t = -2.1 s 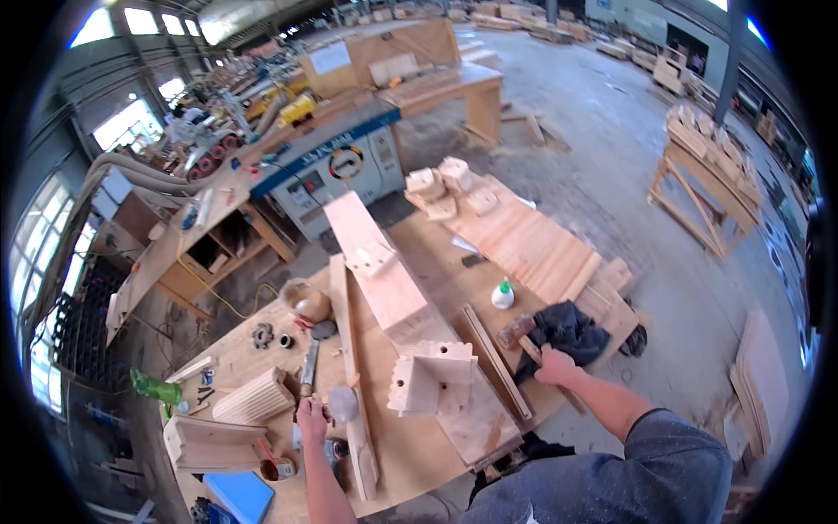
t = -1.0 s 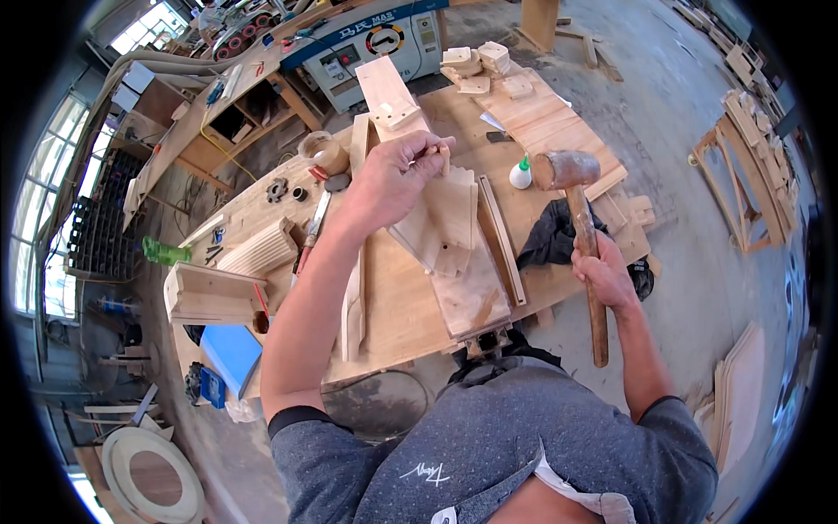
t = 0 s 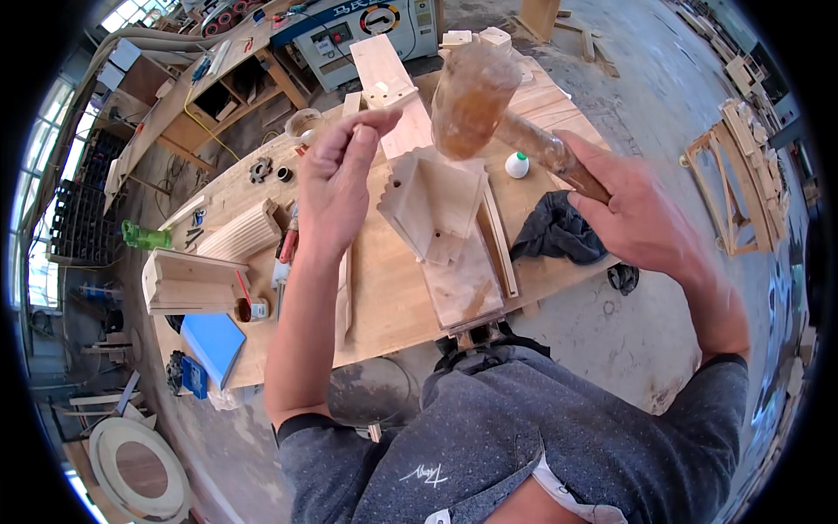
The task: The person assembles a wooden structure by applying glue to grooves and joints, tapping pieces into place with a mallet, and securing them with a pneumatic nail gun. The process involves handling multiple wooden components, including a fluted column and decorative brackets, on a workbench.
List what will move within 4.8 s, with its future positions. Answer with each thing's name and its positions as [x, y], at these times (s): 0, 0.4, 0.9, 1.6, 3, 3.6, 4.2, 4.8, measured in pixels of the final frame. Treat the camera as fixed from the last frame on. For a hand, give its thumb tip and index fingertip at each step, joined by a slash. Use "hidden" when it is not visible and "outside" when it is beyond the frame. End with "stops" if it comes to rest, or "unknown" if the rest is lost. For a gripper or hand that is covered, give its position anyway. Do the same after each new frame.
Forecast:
wooden mallet: [504, 121] [498, 123] [501, 122] [431, 139] [634, 54] [498, 124] [426, 142] [538, 228]
small wooden dowel: hidden [372, 166] [378, 164] hidden [401, 180] hidden hidden [394, 190]
left hand: [369, 126]/[389, 113] [380, 163]/[399, 152] [391, 160]/[406, 150] [426, 194]/[412, 174] [427, 193]/[409, 174] [425, 197]/[411, 180] [424, 198]/[407, 173] [413, 204]/[392, 190]
right hand: [591, 191]/[571, 124] [584, 195]/[562, 130] [581, 198]/[563, 135] [540, 176]/[502, 94] [616, 121]/[609, 53] [587, 156]/[573, 96] [522, 185]/[500, 118] [558, 257]/[556, 239]

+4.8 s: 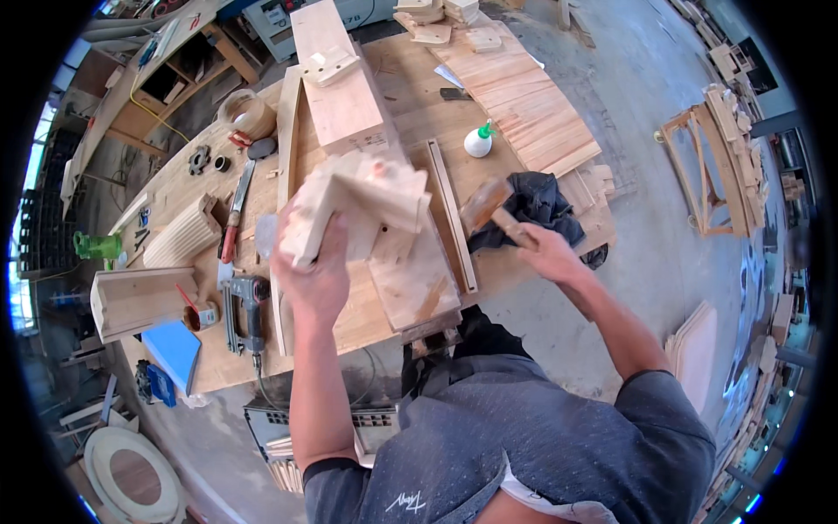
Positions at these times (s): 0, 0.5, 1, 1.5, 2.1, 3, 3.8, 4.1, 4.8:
fluted wooden corner column: [356, 203] [345, 221] [368, 217] [368, 217] [368, 217] [368, 217] [368, 217] [368, 217] [378, 222]
white glue bottle with green nozzle: [479, 140] [479, 140] [478, 143] [438, 76] [377, 58] [465, 137] [462, 159] stops
rounded wooden cap plate with three holes: [330, 65] [330, 65] [330, 65] [336, 78] [334, 99] [261, 38] [385, 5] [405, 37] [423, 93]
small wooden dowel: [378, 168] [378, 187] [378, 174] [378, 174] [378, 174] [378, 174] [378, 174] [378, 174] [319, 179]
small wooden dowel: [304, 212] [296, 227] [298, 215] [298, 215] [298, 215] [298, 215] [298, 215] [298, 215] [385, 240]
left hand: [339, 216]/[315, 197] [337, 239]/[314, 227] [314, 117]/[263, 89] [346, 101]/[300, 67] [358, 125]/[303, 86] [271, 52]/[201, 66] [462, 160]/[228, 90] [352, 241]/[277, 201] [422, 246]/[294, 186]
right hand: [522, 252]/[520, 230] [478, 192]/[484, 185] [474, 157]/[488, 137] [449, 99]/[449, 76] [420, 78]/[395, 51] [485, 138]/[490, 115] outside outside/[304, 7] [385, 26]/[342, 69]

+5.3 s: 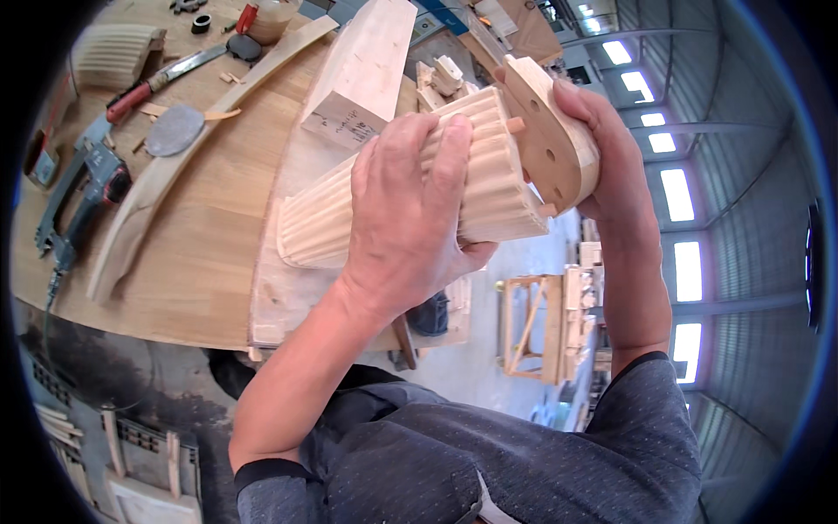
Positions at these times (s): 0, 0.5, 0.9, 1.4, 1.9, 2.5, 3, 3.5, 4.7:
fluted wooden corner column: [419, 183] [408, 191] [408, 195] [410, 197] [412, 196] [390, 193] [372, 187] [400, 204] [400, 204]
rounded wooden cap plate with three holes: [550, 134] [563, 142] [556, 151] [550, 148] [542, 146] [500, 161] [474, 155] [523, 175] [523, 175]
pneumatic nail gun: [81, 196] [81, 196] [81, 196] [81, 196] [81, 196] [81, 196] [81, 196] [81, 196] [673, 329]
small wooden dowel: [515, 126] [542, 125] hidden hidden hidden hidden hidden hidden hidden
left hand: [474, 231]/[469, 120] [472, 237]/[465, 122] [471, 236]/[459, 127] [472, 228]/[461, 124] [469, 224]/[458, 121] [470, 239]/[433, 121] [453, 236]/[402, 110] [84, 247]/[70, 232] [449, 284]/[604, 161]
right hand: [563, 79]/[516, 88] [554, 84]/[522, 80] [543, 90]/[515, 89] [544, 87]/[511, 89] [533, 101]/[506, 93] [515, 129]/[502, 82] [487, 131]/[487, 68] [633, 296]/[655, 207] [747, 398]/[723, 335]

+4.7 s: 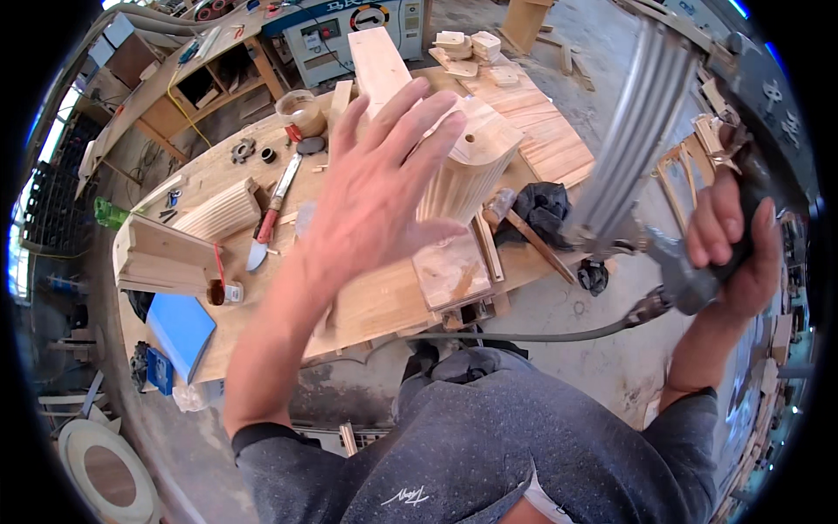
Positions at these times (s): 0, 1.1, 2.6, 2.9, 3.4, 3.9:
fluted wooden corner column: [461, 181] [458, 212] [448, 216] [447, 218] [460, 208] [450, 210]
rounded wooden cap plate with three holes: [477, 134] [479, 150] [468, 154] [469, 160] [467, 162] [472, 151]
pneumatic nail gun: [714, 151] [604, 131] [583, 121] [582, 118] [580, 122] [586, 125]
left hand: [450, 223]/[461, 119] [466, 191]/[487, 115] [460, 190]/[463, 111] [463, 191]/[466, 113] [462, 193]/[464, 117] [466, 187]/[466, 109]
right hand: [772, 206]/[710, 138] [593, 170]/[612, 168] [594, 169]/[580, 124] [580, 165]/[570, 122] [578, 166]/[562, 118] [604, 168]/[589, 140]

